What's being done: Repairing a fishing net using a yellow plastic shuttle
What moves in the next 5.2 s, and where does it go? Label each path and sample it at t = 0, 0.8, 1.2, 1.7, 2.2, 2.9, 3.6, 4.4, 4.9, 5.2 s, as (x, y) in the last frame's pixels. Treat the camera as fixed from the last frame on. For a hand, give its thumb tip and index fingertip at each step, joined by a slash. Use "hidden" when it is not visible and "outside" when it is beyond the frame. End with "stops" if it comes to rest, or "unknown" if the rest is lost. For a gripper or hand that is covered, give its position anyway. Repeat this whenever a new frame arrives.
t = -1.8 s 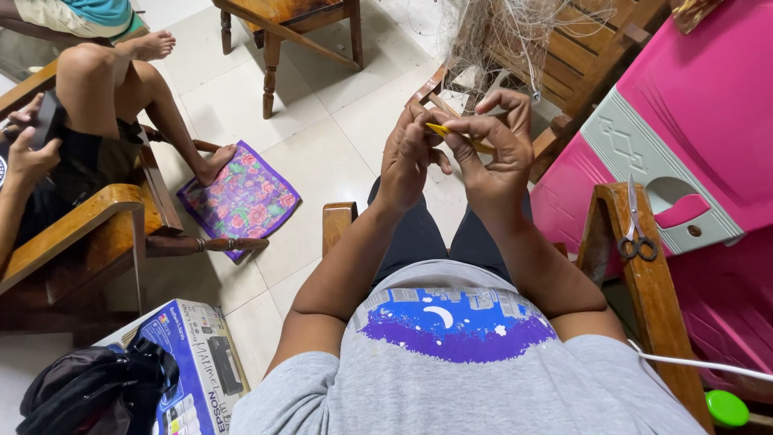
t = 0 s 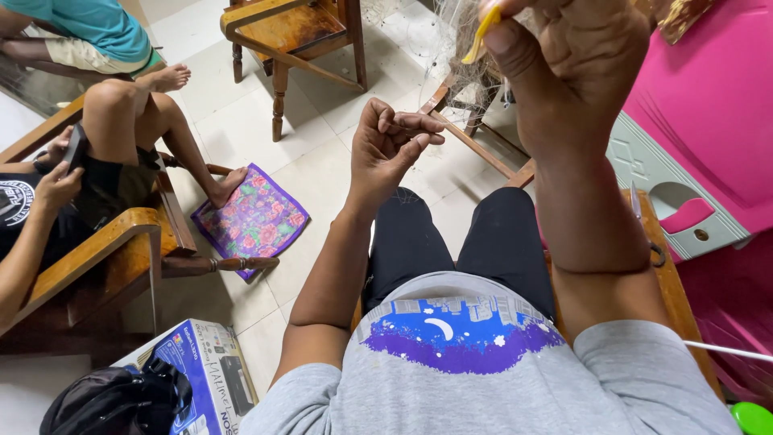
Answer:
yellow plastic netting shuttle: (486, 29) (526, 23) (482, 99) (518, 97) (499, 113) (507, 199) (486, 163) (495, 181) (491, 163) (483, 155)
translucent fishing net: (461, 54) (484, 58) (504, 27) (507, 42) (500, 46) (491, 49) (489, 50) (489, 49) (476, 50) (468, 43)
left hand: (425, 138)/(389, 133) (437, 140)/(399, 135) (459, 138)/(406, 135) (430, 113)/(406, 136) (441, 115)/(418, 141) (441, 120)/(418, 151) (431, 122)/(412, 148) (457, 135)/(414, 150) (357, 123)/(371, 134) (350, 128)/(363, 137)
right hand: (492, 20)/(514, 3) (534, 1)/outside (485, 84)/(491, 84) (482, 106)/(476, 109) (464, 117)/(465, 116) (488, 225)/(495, 225) (462, 157)/(456, 141) (449, 171)/(444, 178) (461, 144)/(453, 144) (461, 139)/(449, 140)

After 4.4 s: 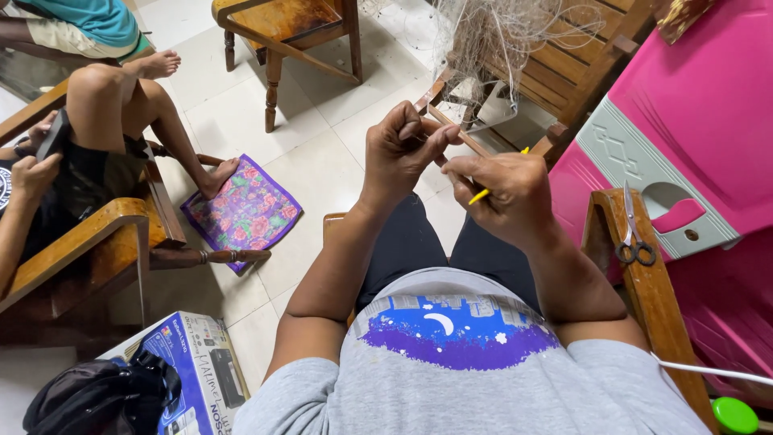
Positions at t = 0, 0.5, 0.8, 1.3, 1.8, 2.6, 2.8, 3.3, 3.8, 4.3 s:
yellow plastic netting shuttle: (498, 178) (495, 159) (486, 150) (482, 133) (459, 66) (391, 93) (388, 93) (391, 90) (391, 83) (387, 90)
translucent fishing net: (495, 42) (481, 43) (473, 35) (468, 36) (461, 31) (463, 39) stops
left hand: (460, 130)/(416, 145) (358, 116)/(371, 126) (351, 120)/(363, 129) (357, 124)/(368, 132) (375, 136)/(370, 135) (379, 130)/(376, 142) (388, 132)/(384, 135) (371, 132)/(378, 143) (361, 144)/(386, 121) (390, 138)/(388, 144)
right hand: (452, 166)/(446, 174) (464, 139)/(456, 139) (465, 134)/(453, 134) (470, 128)/(455, 102) (405, 77)/(402, 90) (396, 107)/(389, 125) (400, 110)/(386, 130) (398, 108)/(388, 123) stops

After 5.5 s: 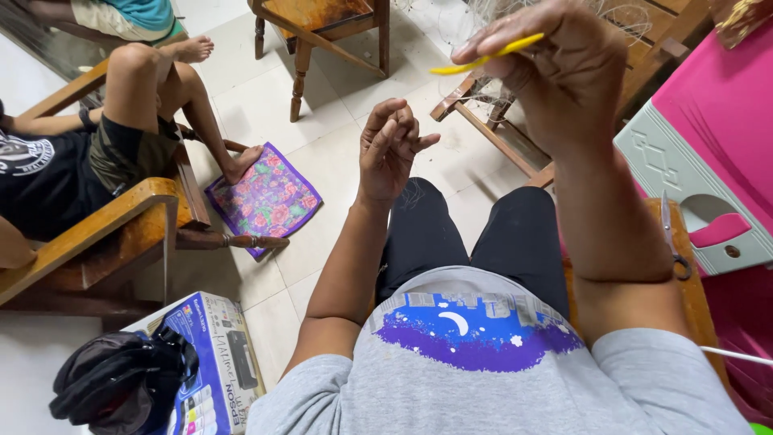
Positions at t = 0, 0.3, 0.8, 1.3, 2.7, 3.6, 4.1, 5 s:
yellow plastic netting shuttle: (488, 57) (483, 36) (474, 42) (438, 60) (466, 119) (457, 116) (453, 194) (512, 187)
translucent fishing net: (507, 14) (530, 54) (522, 62) (551, 22) (554, 22) (546, 33) (550, 34) (540, 37)
left hand: (393, 125)/(402, 104) (398, 125)/(401, 98) (396, 137)/(387, 133) (404, 133)/(384, 138) (417, 116)/(390, 126) (439, 123)/(411, 129) (447, 117)/(415, 129) (445, 138)/(421, 142)
right hand: (489, 55)/(497, 47) (465, 42)/(485, 37) (448, 46)/(460, 50) (419, 68)/(426, 65) (457, 117)/(452, 108) (457, 117)/(470, 113) (443, 236)/(444, 248) (477, 179)/(469, 172)

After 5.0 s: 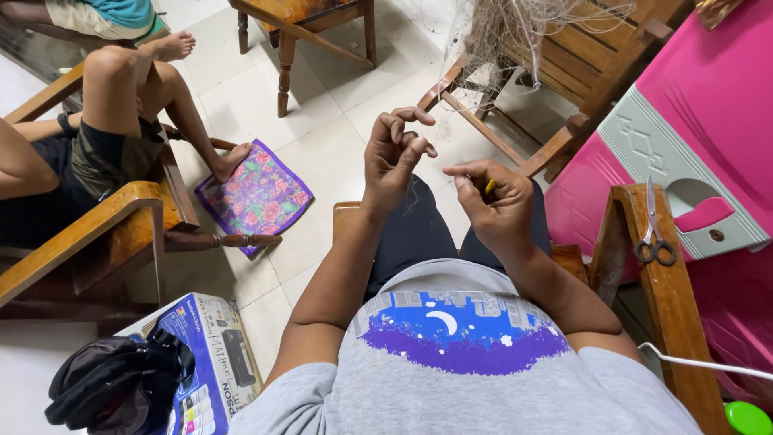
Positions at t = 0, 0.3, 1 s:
yellow plastic netting shuttle: (489, 186) (493, 182) (435, 198)
left hand: (421, 137)/(397, 142) (427, 145)/(397, 139) (407, 136)/(367, 129)
right hand: (454, 179)/(445, 172) (459, 173)/(450, 167) (430, 189)/(414, 165)

